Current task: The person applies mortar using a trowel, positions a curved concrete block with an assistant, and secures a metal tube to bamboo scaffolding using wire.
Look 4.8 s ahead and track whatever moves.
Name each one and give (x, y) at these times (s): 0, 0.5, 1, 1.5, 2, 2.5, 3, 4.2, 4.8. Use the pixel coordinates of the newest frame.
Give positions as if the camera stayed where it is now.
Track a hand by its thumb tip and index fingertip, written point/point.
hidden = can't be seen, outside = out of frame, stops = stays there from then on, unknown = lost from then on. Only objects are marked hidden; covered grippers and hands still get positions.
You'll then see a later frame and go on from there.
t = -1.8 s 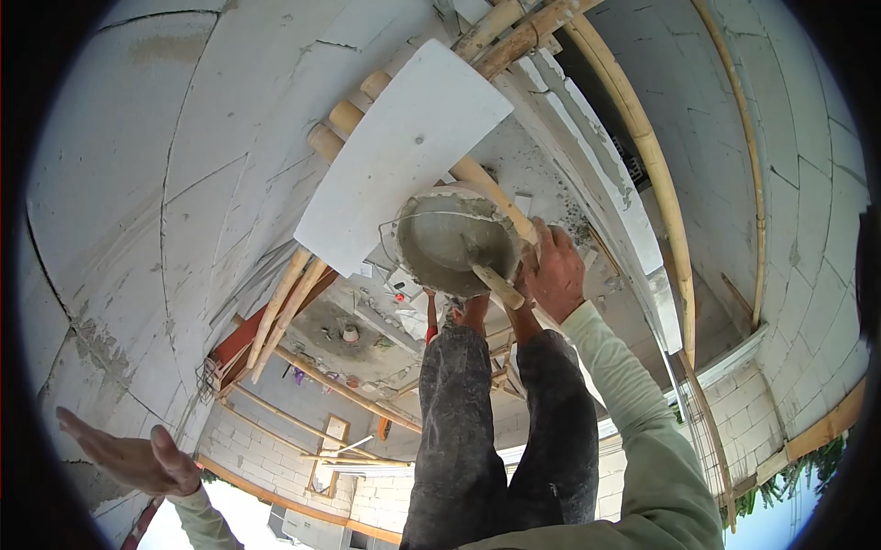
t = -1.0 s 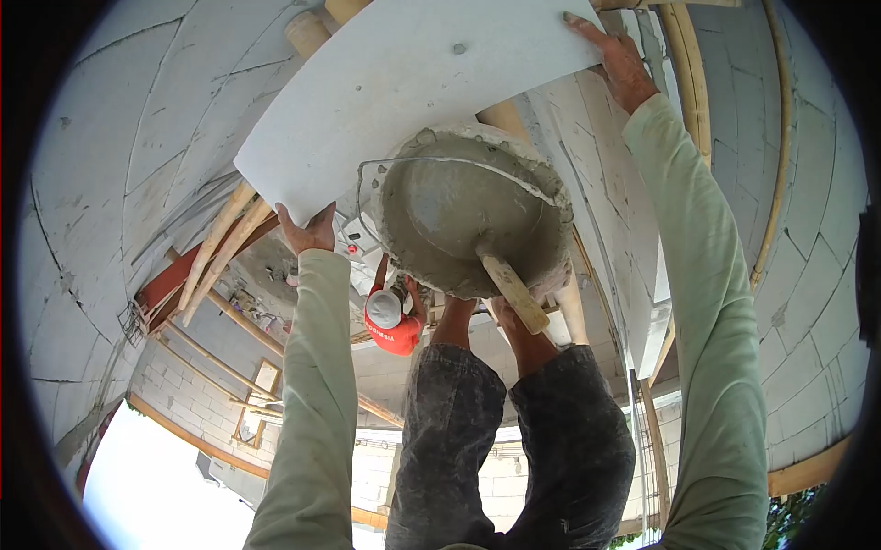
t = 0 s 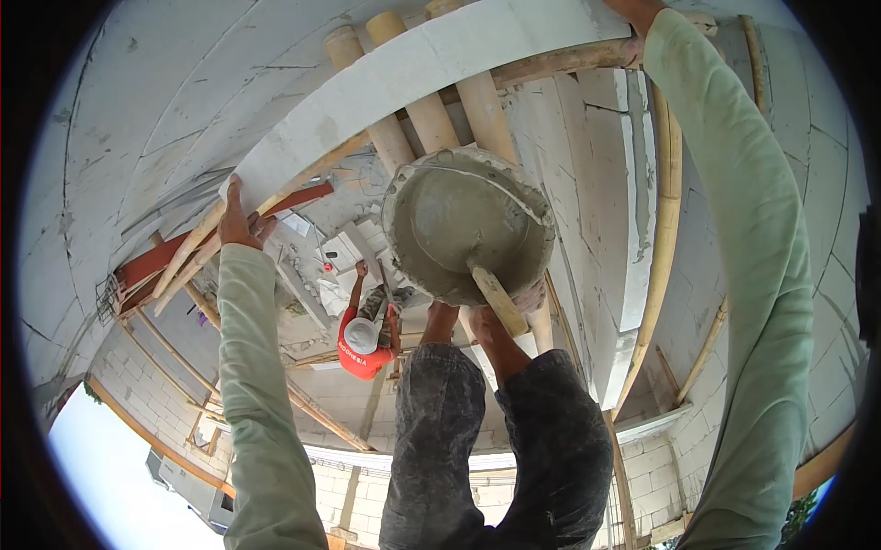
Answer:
large white concrete block: (410, 69) (431, 58) (462, 87) (639, 197) (632, 223) (643, 185) (687, 157) (673, 98) (676, 102)
left hand: (235, 171)/(248, 194) (334, 133)/(315, 53) (334, 125)/(355, 44) (605, 162)/(691, 124) (619, 241)/(694, 253) (680, 254)/(713, 258) (655, 256)/(745, 227) (463, 371)/(488, 308) (484, 388)/(514, 323)
right hand: outside outside (512, 107)/(502, 55) (657, 266)/(711, 230) (627, 309)/(679, 260) (643, 299)/(701, 253) (698, 255)/(744, 226) (683, 129)/(722, 115) (685, 131)/(727, 113)

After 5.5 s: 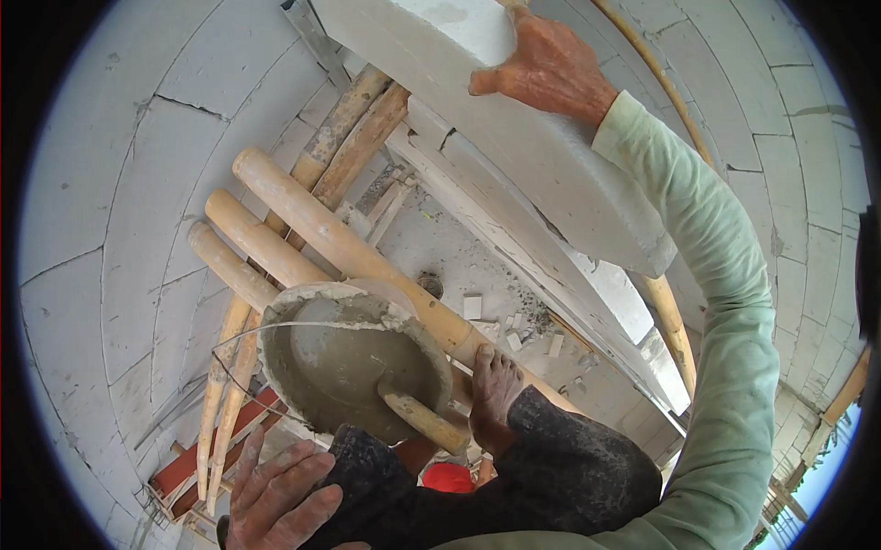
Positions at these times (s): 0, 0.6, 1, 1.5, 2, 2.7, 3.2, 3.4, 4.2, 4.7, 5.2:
large white concrete block: (502, 110) (484, 82) (501, 78) (524, 132) (595, 136) (576, 133) (493, 87) (490, 89) (513, 100) (512, 102) (497, 99)
left hand: outside/(344, 485) (306, 368)/(264, 237) (421, 34)/outside (407, 50)/outside (419, 49)/(496, 0) (395, 46)/outside outside (335, 1)/outside (342, 7)/outside (342, 14)/outside (343, 15)/outside
right hand: (486, 76)/(519, 37) (481, 81)/(514, 45) (483, 77)/(518, 27) (701, 167)/(693, 132) (636, 292)/(699, 227) (619, 290)/(681, 230) (620, 268)/(684, 230) (614, 268)/(683, 231) (626, 261)/(684, 223) (619, 252)/(682, 165) (529, 167)/(551, 48)

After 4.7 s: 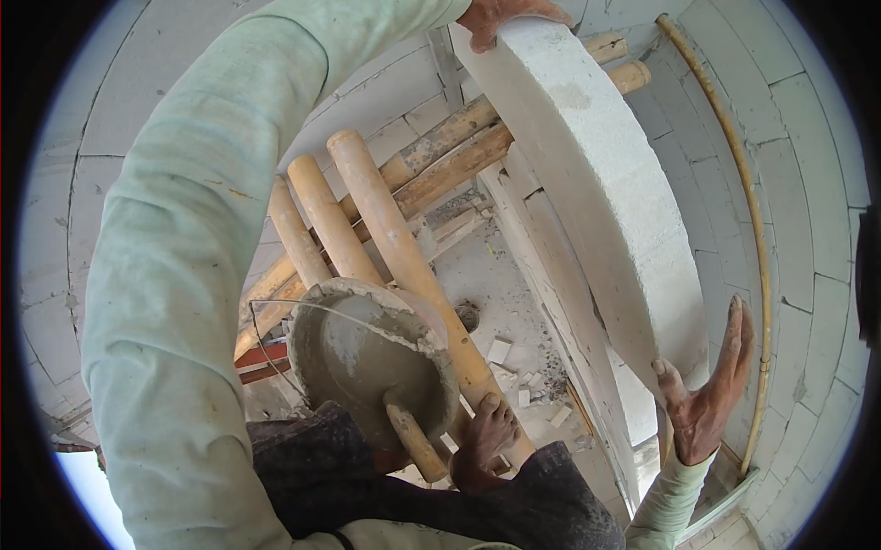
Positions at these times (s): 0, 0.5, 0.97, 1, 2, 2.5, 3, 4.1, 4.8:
large white concrete block: (606, 186) (593, 181) (577, 156) (575, 155) (583, 155) (568, 153) (568, 141) (570, 133) (564, 129)
left hand: (477, 43)/(559, 26) (477, 44)/(564, 22) (417, 81)/(410, 70) (414, 84)/(408, 76) (445, 85)/(448, 87) stops
right hand: (649, 361)/(735, 299) (600, 255)/(657, 150) (613, 218)/(638, 117) (613, 218)/(638, 117) (622, 230)/(633, 123) (627, 236)/(638, 130) (623, 233)/(636, 124) (619, 228)/(641, 121) (616, 229)/(637, 120)

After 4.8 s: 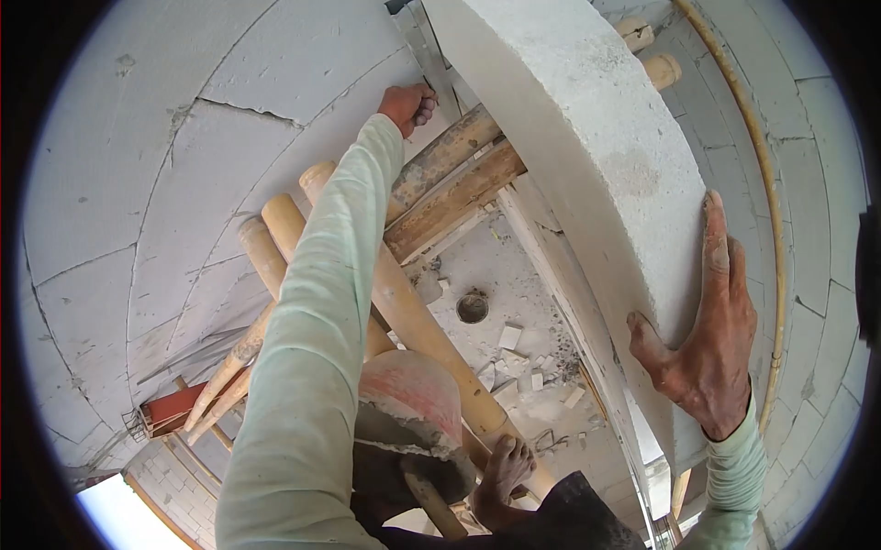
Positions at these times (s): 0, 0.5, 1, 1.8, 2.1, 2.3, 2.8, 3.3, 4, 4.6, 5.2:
large white concrete block: (606, 192) (608, 198) (609, 197) (621, 210) (613, 196) (613, 205) (615, 196) (610, 173) (637, 257) (662, 269) (615, 186)
right hand: (656, 333)/(706, 195) (662, 329)/(708, 198) (662, 333)/(706, 205) (660, 329)/(702, 202) (660, 332)/(706, 202) (665, 330)/(701, 205) (662, 332)/(711, 201) (659, 324)/(713, 191) (662, 314)/(702, 201) (657, 318)/(703, 209) (655, 318)/(711, 192)

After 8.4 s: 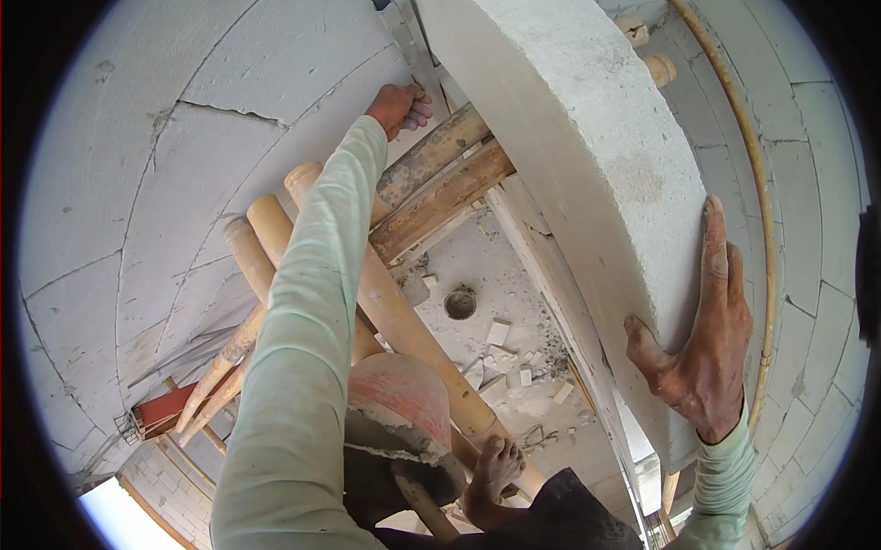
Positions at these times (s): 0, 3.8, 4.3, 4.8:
large white concrete block: (613, 192) hidden hidden (644, 292)

